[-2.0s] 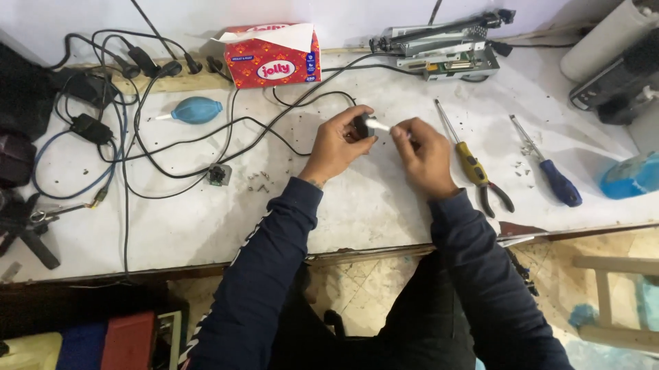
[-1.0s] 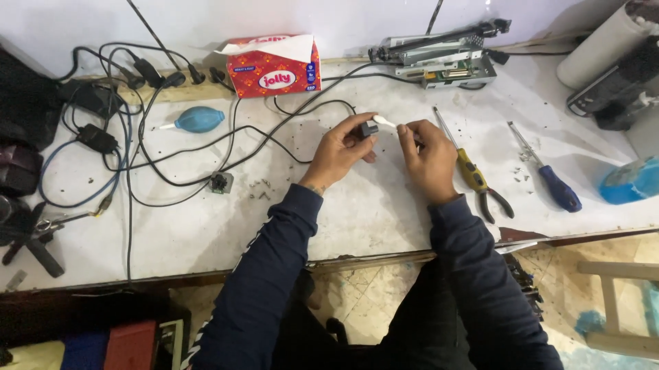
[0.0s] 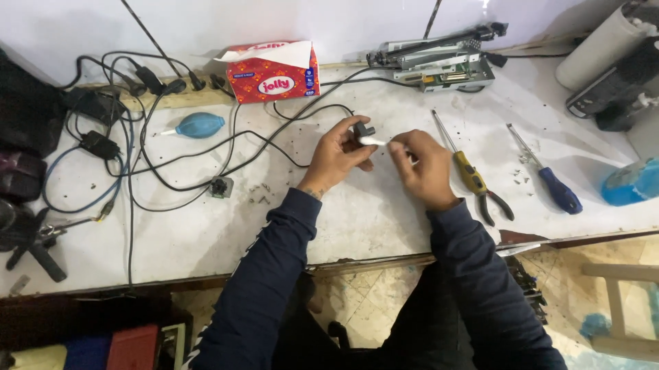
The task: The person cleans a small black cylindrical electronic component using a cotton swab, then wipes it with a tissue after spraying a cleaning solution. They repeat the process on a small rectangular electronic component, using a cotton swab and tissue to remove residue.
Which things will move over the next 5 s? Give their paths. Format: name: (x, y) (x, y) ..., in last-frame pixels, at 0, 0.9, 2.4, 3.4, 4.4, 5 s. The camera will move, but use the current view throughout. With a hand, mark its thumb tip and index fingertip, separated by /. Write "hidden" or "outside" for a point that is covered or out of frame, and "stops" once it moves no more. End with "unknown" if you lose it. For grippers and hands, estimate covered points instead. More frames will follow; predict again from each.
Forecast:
toothbrush with pink striped handle: (396, 146) (406, 135) (401, 146) (402, 137) (397, 146) (397, 146)
right hand: (389, 143)/(391, 144) (399, 130)/(403, 134) (395, 139)/(395, 142) (396, 131)/(401, 135) (390, 142)/(392, 144) (390, 140)/(390, 144)

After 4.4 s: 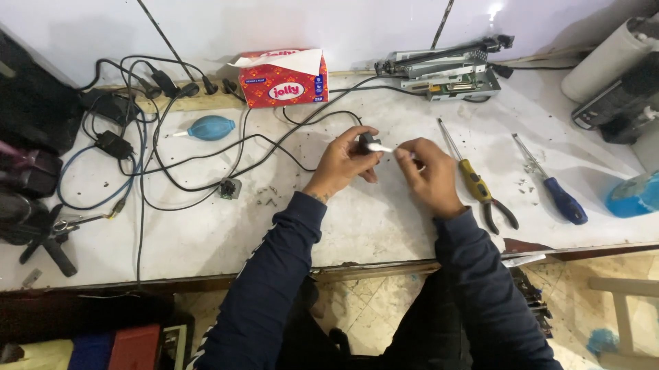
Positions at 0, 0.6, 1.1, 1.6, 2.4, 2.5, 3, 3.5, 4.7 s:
toothbrush with pink striped handle: (404, 153) (404, 153) (407, 151) (412, 145) (415, 142) (407, 151) (415, 145) (412, 142) (399, 157)
right hand: (397, 149)/(398, 151) (396, 147)/(396, 151) (400, 148)/(402, 149) (406, 139)/(405, 143) (409, 140)/(411, 141) (400, 148)/(401, 149) (411, 140)/(410, 143) (406, 138)/(410, 142) (392, 151)/(394, 154)

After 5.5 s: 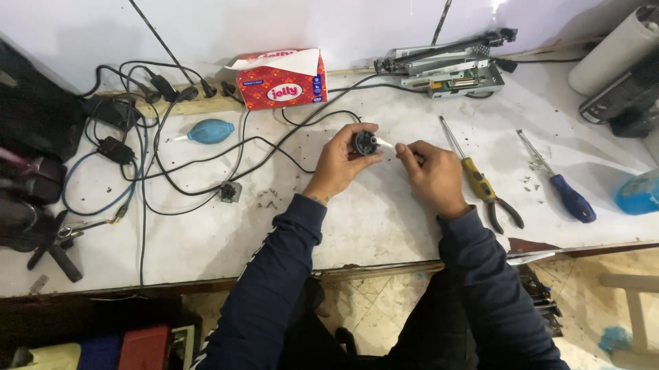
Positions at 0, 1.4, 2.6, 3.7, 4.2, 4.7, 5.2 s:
small black round plastic component: (364, 143) (379, 176) (322, 192) (373, 217) (371, 207) stops
toothbrush with pink striped handle: (406, 152) (439, 129) (437, 157) (428, 163) stops
white tissue: (280, 62) (280, 62) (280, 62) (280, 62) (286, 60) (486, 201) (406, 214)
left hand: (382, 160)/(374, 125) (390, 190)/(381, 164) (297, 182)/(348, 176) (389, 235)/(376, 206) (273, 59)/(269, 41) (501, 281)/(481, 238) (396, 197)/(403, 205)
right hand: (400, 143)/(403, 156) (440, 124)/(437, 135) (426, 158)/(443, 144) (432, 201)/(445, 203) (460, 202)/(473, 194) (533, 224)/(481, 169) (457, 343)/(427, 266)

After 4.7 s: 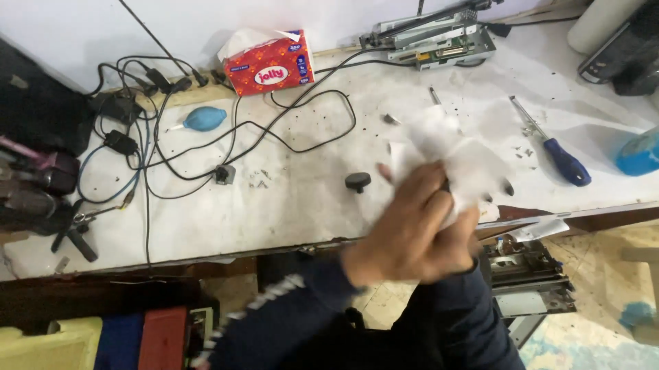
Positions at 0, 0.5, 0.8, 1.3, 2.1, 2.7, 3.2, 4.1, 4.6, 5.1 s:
white tissue: (448, 159) (392, 187) (281, 202) (292, 192) (367, 192) (367, 212) (309, 206) (418, 199) (350, 183) (338, 179)
spray bottle of blue cleaner: (640, 153) (640, 153) (640, 153) outside (390, 229) (458, 244) outside (626, 144) stops
left hand: (457, 233)/(440, 195) (378, 168)/(387, 177) (232, 187)/(289, 194) (290, 189)/(291, 174) (350, 194)/(361, 181) (339, 198)/(351, 187) (305, 200)/(311, 198) (351, 201)/(335, 188) (367, 197)/(352, 165) (360, 201)/(346, 170)
right hand: (495, 179)/(453, 133) (420, 295)/(400, 229) outside outside (370, 235)/(379, 211) (450, 220)/(445, 203) outside (428, 196)/(430, 179) (361, 204)/(359, 173) (344, 209)/(343, 171)

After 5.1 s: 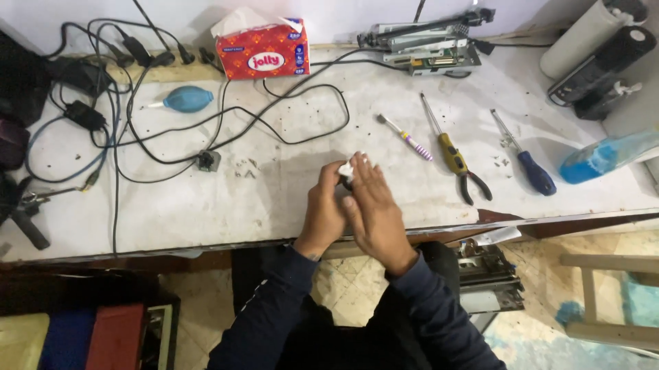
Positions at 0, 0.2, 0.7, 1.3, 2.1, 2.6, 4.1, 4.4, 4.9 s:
white tissue: (348, 170) (356, 176) (378, 171) (359, 175) (390, 177) (367, 177) (428, 167) (383, 173) (362, 183)
left hand: (355, 195)/(345, 163) (349, 192)/(341, 158) (362, 188)/(342, 162) (356, 191)/(348, 151) (343, 186)/(344, 151) (336, 186)/(347, 153) (355, 190)/(355, 158) (344, 181)/(346, 148) (351, 185)/(351, 155)
right hand: (344, 201)/(345, 163) (351, 207)/(347, 180) (382, 176)/(383, 166) (364, 181)/(360, 175) (405, 176)/(399, 181) (371, 175)/(370, 165) (437, 177)/(433, 171) (392, 178)/(387, 165) (370, 190)/(360, 182)

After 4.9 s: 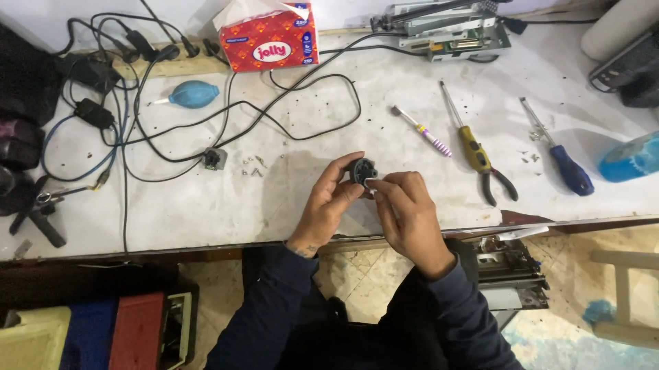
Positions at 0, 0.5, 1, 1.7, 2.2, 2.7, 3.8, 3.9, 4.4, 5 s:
small black round plastic component: (362, 172) (361, 172) (361, 175) (355, 168) (361, 169) (366, 170) (370, 185) (372, 185) (361, 178) (357, 173)
white tissue: (371, 185) (376, 190) (376, 192) (411, 178) (400, 177) (411, 179) (390, 193) (395, 193) (413, 176) (412, 177)
left hand: (359, 186)/(360, 154) (365, 188)/(360, 156) (368, 190)/(359, 160) (351, 183)/(354, 149) (349, 181)/(355, 148) (357, 182)/(363, 152) (368, 195)/(376, 168) (367, 196)/(377, 168) (346, 178)/(366, 156) (342, 172)/(355, 154)
right hand: (380, 193)/(369, 184) (380, 190)/(372, 186) (378, 192)/(371, 187) (416, 179)/(413, 174) (411, 180)/(404, 161) (404, 177)/(401, 177) (379, 200)/(385, 187) (387, 196)/(391, 188) (407, 178)/(407, 176) (410, 175)/(406, 168)

